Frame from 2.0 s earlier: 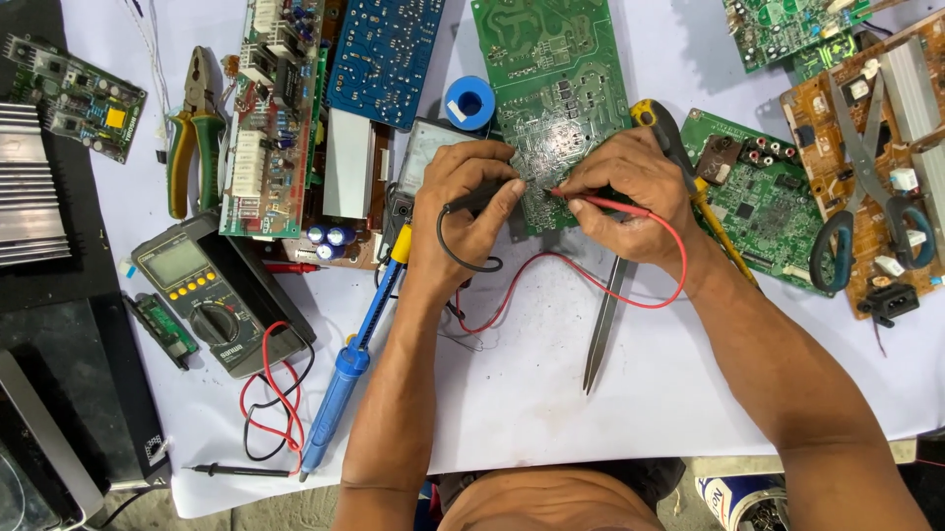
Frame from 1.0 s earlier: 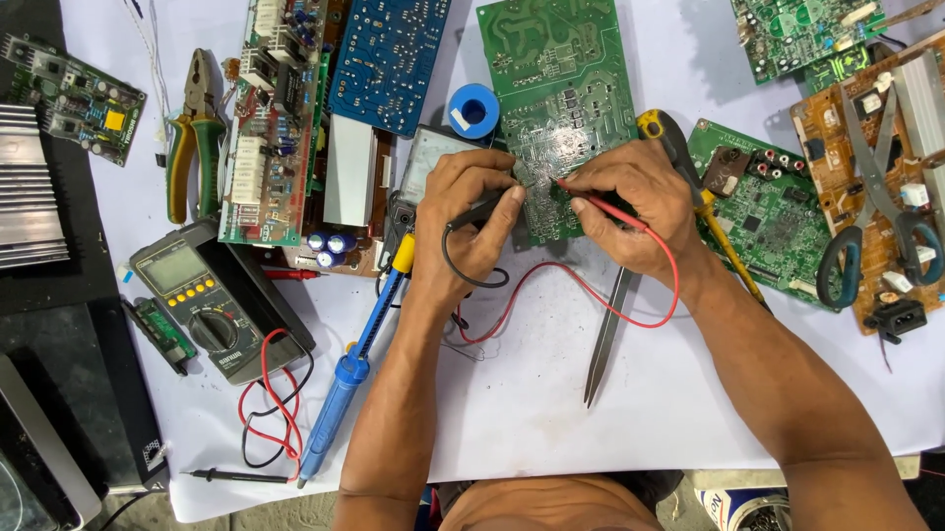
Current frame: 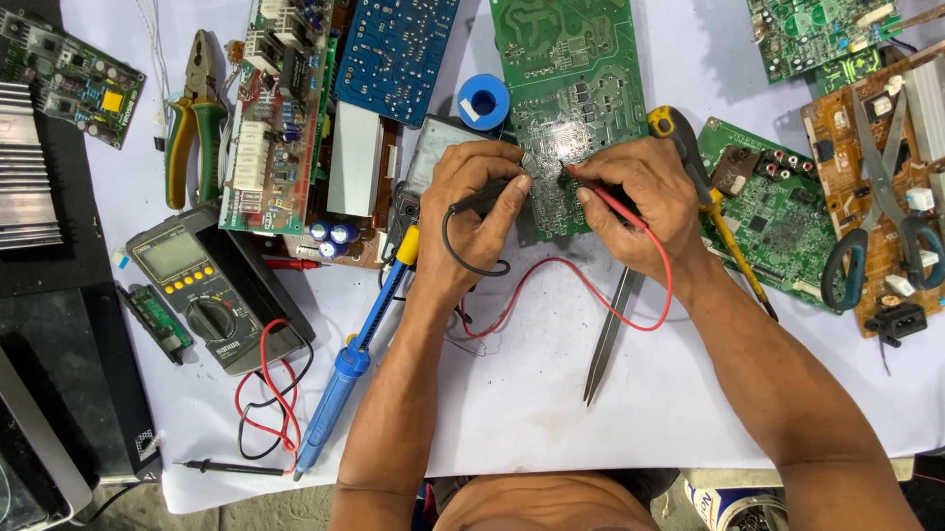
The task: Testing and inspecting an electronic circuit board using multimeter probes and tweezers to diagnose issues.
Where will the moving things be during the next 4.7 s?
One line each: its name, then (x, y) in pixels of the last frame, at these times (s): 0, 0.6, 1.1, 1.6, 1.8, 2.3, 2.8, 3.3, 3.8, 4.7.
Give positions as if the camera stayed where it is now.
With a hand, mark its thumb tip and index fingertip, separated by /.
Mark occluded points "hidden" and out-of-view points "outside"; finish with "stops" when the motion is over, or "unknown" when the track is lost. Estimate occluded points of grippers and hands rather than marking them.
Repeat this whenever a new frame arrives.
black multimeter probe: (481, 196) (483, 198) (483, 198) (482, 198) (483, 197) (483, 192) (483, 194) (485, 195) (493, 197) (503, 197)
left hand: (525, 175)/(521, 180) (530, 180)/(524, 182) (528, 177)/(522, 182) (532, 178)/(523, 183) (528, 173)/(522, 175) (528, 174)/(519, 180) (529, 175)/(521, 180) (535, 177)/(526, 179) (543, 178)/(533, 169) (547, 184)/(536, 173)

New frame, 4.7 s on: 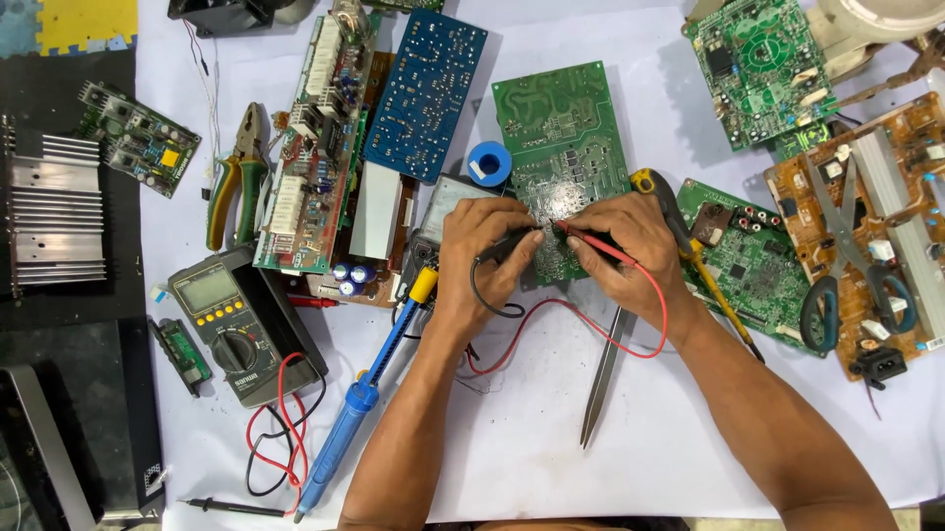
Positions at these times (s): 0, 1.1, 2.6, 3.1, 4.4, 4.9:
red multimeter probe: (595, 243) (591, 243) (606, 243) (604, 249) (603, 262) (603, 253)
right hand: (568, 235)/(570, 222) (568, 237)/(570, 226) (584, 235)/(580, 221) (578, 241)/(574, 231) (577, 254)/(576, 243) (581, 246)/(577, 235)

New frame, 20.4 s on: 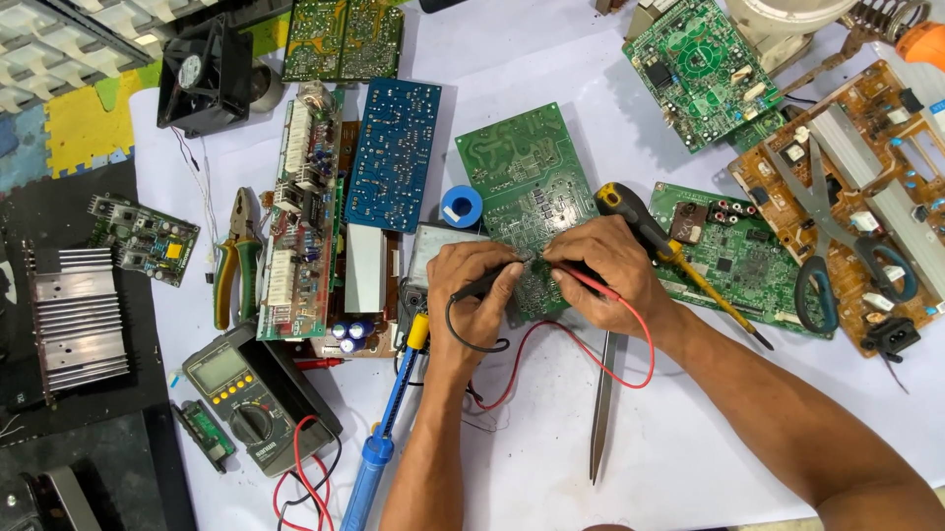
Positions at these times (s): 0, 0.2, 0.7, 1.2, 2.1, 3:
left hand: (520, 265)/(516, 258) (529, 270)/(522, 268) (524, 265)/(516, 264) (517, 261)/(510, 260) (512, 257)/(504, 254) (504, 258)/(496, 259)

